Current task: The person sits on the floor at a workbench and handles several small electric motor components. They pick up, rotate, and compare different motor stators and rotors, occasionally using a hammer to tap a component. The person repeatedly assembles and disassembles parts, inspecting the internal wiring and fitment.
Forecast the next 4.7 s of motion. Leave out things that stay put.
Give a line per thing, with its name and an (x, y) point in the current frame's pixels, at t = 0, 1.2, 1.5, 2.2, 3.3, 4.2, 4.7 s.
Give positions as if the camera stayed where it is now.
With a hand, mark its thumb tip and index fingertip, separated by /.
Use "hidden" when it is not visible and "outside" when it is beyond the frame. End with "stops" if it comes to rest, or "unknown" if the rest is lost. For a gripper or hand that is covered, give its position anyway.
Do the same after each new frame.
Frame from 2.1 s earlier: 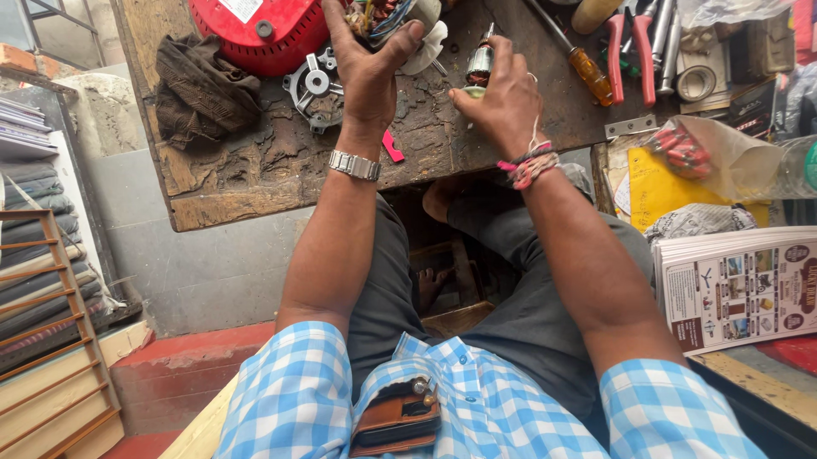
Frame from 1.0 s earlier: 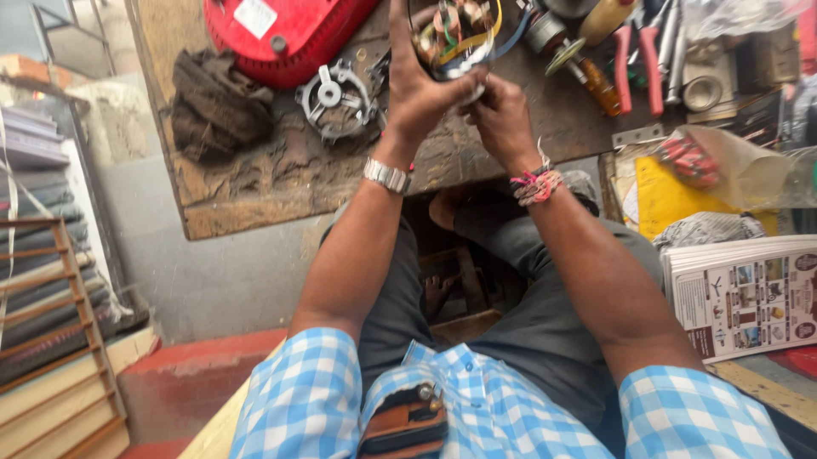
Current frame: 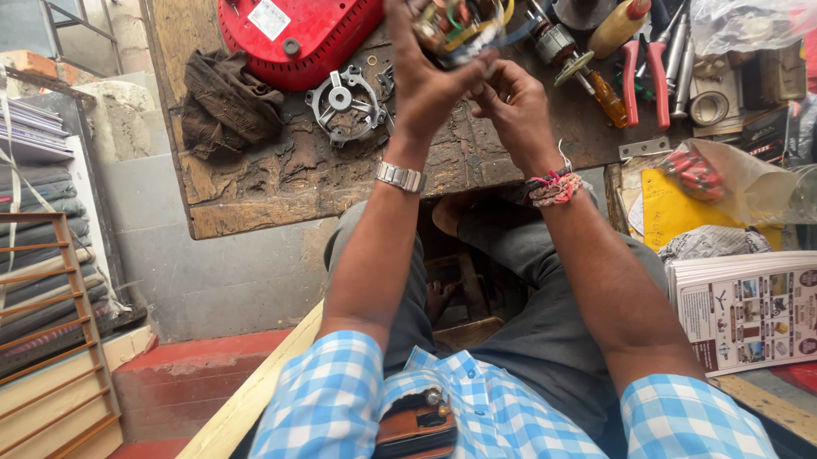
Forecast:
motor stator with coloured wires: (462, 23) (429, 32) (459, 43) (455, 46) (491, 56) (491, 57) (495, 67)
blue rotor with white fan: (460, 26) (456, 34) (456, 36) (451, 38) (493, 52) (493, 50) (496, 59)
arched metal bearing bracket: (387, 84) (504, 82) (509, 91) (512, 90) (583, 62) (581, 56) (527, 39)
left hand: (489, 57)/outside (468, 42)/outside (494, 68)/outside (491, 70)/outside (516, 92)/(443, 7) (516, 92)/(444, 11) (518, 98)/(449, 14)
right hand: (472, 88)/(471, 82) (529, 92)/(539, 88) (548, 73)/(558, 60) (532, 89)/(544, 78) (603, 46)/(636, 17) (601, 51)/(618, 14) (532, 65)/(549, 29)

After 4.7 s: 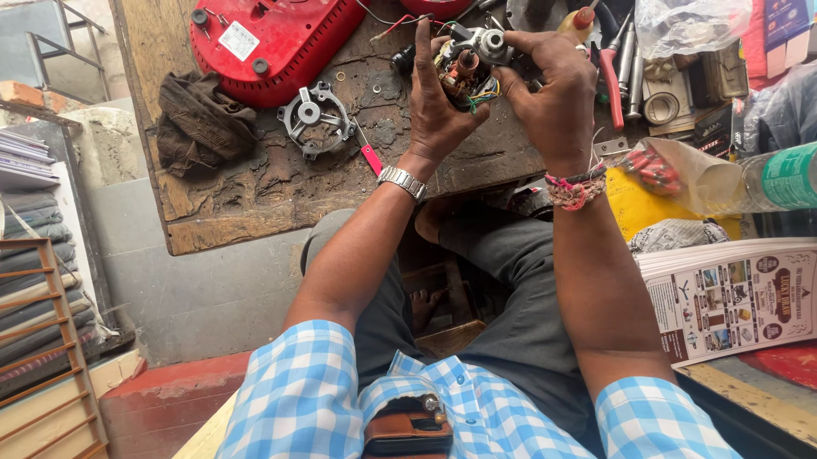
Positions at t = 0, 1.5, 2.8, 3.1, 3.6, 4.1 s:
motor stator with coloured wires: (466, 74) (458, 73) (458, 82) (459, 82) (462, 87) (432, 60)
arched metal bearing bracket: (488, 45) (460, 38) (461, 50) (458, 51) (461, 55) (429, 33)
left hand: (490, 103)/(419, 25) (488, 95)/(406, 25) (490, 101)/(423, 35) (487, 99)/(421, 29) (481, 103)/(435, 31) (460, 80)/(406, 16)
right hand: (497, 69)/(508, 35) (467, 58)/(478, 34) (459, 77)/(467, 34) (456, 67)/(463, 33) (457, 79)/(462, 40) (528, 38)/(535, 21)

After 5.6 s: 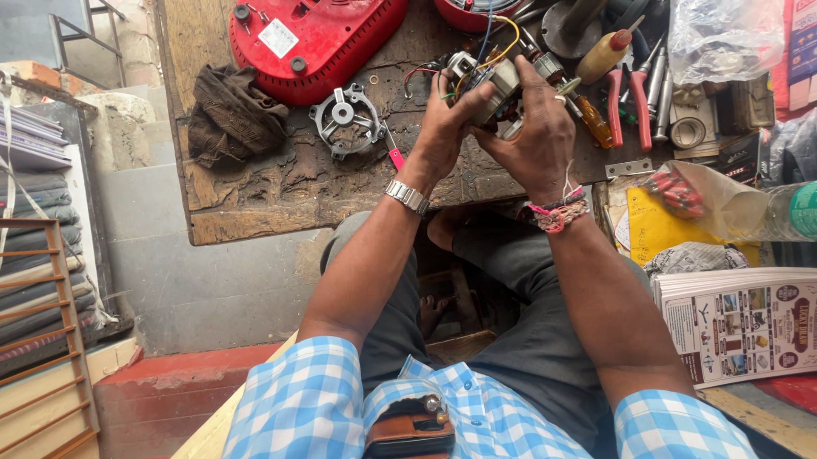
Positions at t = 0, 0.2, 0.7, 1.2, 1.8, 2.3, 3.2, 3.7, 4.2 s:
motor stator with coloured wires: (492, 87) (489, 82) (472, 67) (483, 64) (478, 62) (479, 61) (469, 57) (471, 60) (474, 62)
blue rotor with white fan: (506, 112) (503, 110) (496, 86) (509, 90) (501, 92) (508, 89) (495, 88) stops
arched metal bearing bracket: (462, 66) (461, 65) (438, 58) (444, 52) (439, 45) (442, 47) (433, 36) (437, 38) (439, 38)
left hand: (483, 90)/(468, 64) (489, 104)/(469, 69) (459, 78)/(449, 59) (480, 87)/(453, 53) (473, 85)/(451, 49) (477, 86)/(454, 50) (458, 93)/(442, 28) (458, 89)/(446, 37) (461, 88)/(448, 43)
right hand: (470, 128)/(525, 54) (474, 129)/(525, 49) (481, 132)/(537, 50) (483, 126)/(531, 60) (503, 100)/(495, 93) (501, 106)/(498, 81) (460, 135)/(534, 57) (468, 126)/(531, 58) (463, 127)/(524, 58)

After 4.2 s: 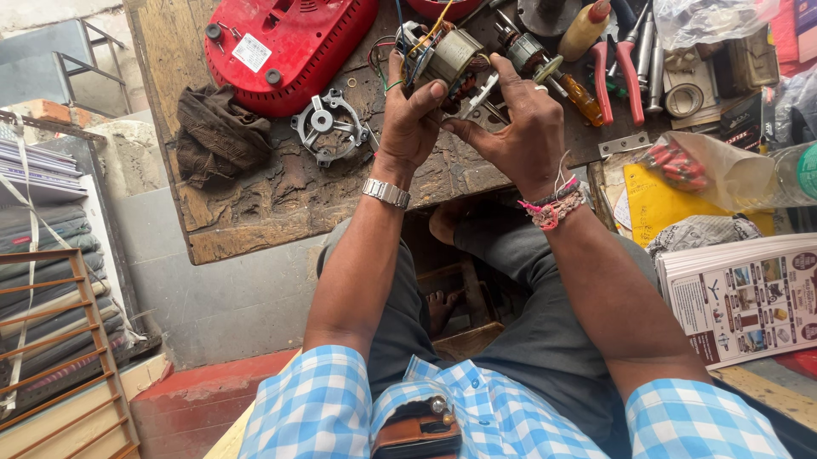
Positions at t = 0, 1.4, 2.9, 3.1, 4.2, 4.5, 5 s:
motor stator with coloured wires: (449, 59) (439, 59) (435, 64) (442, 69) (445, 61) (456, 72) (463, 77)
blue rotor with white fan: (475, 88) (466, 88) (459, 87) (466, 88) (472, 92) (482, 105) (484, 112)
arched metal bearing bracket: (411, 38) (406, 50) (402, 51) (410, 54) (410, 48) (431, 50) (441, 52)
left hand: (437, 87)/(422, 41) (448, 65)/(414, 52) (430, 67)/(416, 57) (434, 67)/(435, 59) (448, 82)/(419, 55) (482, 87)/(428, 54) (490, 88)/(428, 57)
right hand: (445, 126)/(498, 50) (448, 122)/(485, 53) (451, 130)/(502, 47) (448, 129)/(492, 52) (447, 133)/(501, 49) (447, 120)/(488, 56) (467, 112)/(477, 87)

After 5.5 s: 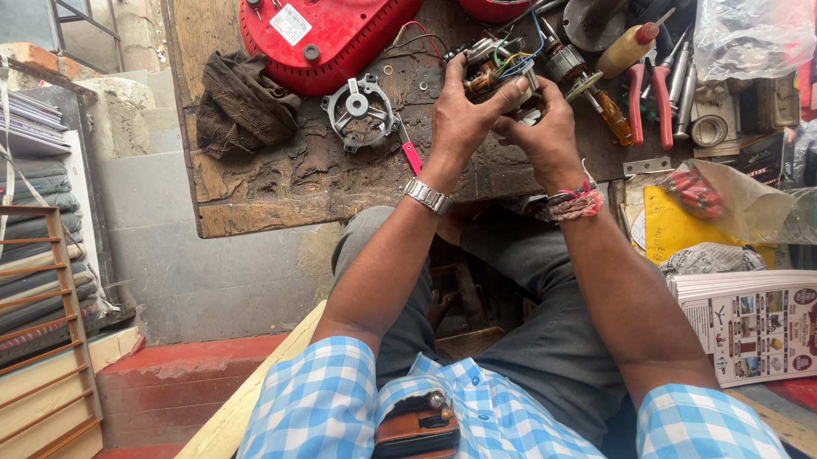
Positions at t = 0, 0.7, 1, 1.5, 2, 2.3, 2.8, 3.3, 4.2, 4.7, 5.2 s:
motor stator with coloured wires: (502, 77) (499, 86) (507, 83) (502, 85) (486, 65) (487, 62) (487, 60) (484, 59) (486, 72) (479, 64) (485, 62)
blue rotor with white fan: (522, 110) (515, 112) (521, 110) (517, 111) (498, 99) (499, 98) (503, 94) (501, 91) (498, 112) (490, 102) (495, 104)
arched metal bearing bracket: (480, 52) (474, 63) (477, 61) (473, 61) (458, 39) (459, 35) (457, 36) (452, 32) (466, 33) (453, 39) (461, 28)
left hand: (522, 88)/(478, 58) (493, 75)/(479, 65) (505, 79)/(487, 61) (508, 86)/(483, 69) (480, 68)/(466, 42) (484, 69)/(466, 39) (485, 67)/(465, 39) (480, 66)/(460, 36) (478, 95)/(473, 25) (488, 70)/(460, 36) (479, 78)/(469, 31)
right hand: (492, 118)/(517, 81) (474, 122)/(532, 63) (485, 119)/(537, 65) (476, 122)/(531, 64) (529, 79)/(496, 92) (531, 83)/(490, 99) (519, 92)/(494, 94) (509, 92)/(491, 94) (496, 128)/(476, 124) (467, 126)/(507, 93) (522, 87)/(470, 104)

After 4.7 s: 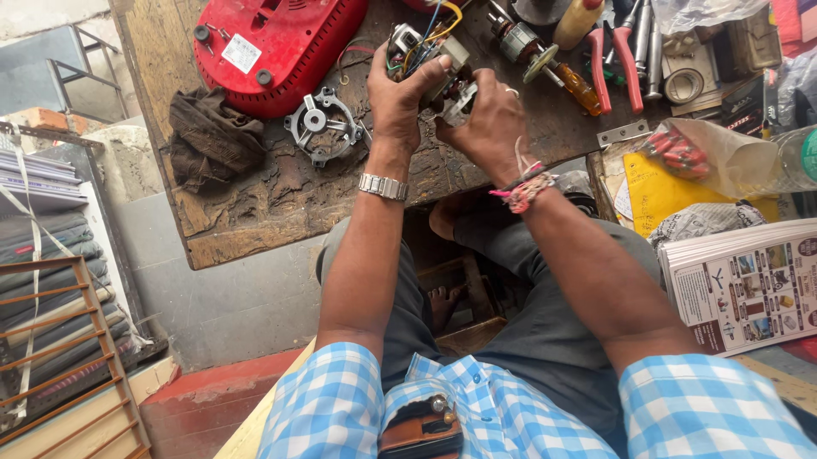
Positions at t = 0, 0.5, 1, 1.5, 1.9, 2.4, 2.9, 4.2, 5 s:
motor stator with coloured wires: (435, 59) (438, 56) (430, 53) (431, 55) (427, 50) (354, 39) (377, 45) (446, 63) (402, 83)
blue rotor with white fan: (454, 94) (453, 97) (447, 93) (452, 87) (446, 86) (444, 97) (473, 97) stops
arched metal bearing bracket: (405, 38) (407, 26) (396, 23) (396, 34) (392, 27) (323, 21) (335, 32) (410, 43) (383, 72)
left hand: (443, 63)/(414, 34) (433, 73)/(419, 27) (420, 66)/(407, 20) (428, 57)/(412, 35) (419, 58)/(411, 30) (339, 32)/(338, 17) (356, 43)/(350, 17) (426, 52)/(432, 38) (429, 92)/(371, 49)
right hand: (437, 121)/(472, 82) (474, 76)/(431, 100) (456, 88)/(435, 90) (432, 111)/(469, 65) (473, 70)/(443, 97) (446, 129)/(477, 83) (479, 113)/(505, 75) (438, 104)/(473, 29) (415, 134)/(431, 68)

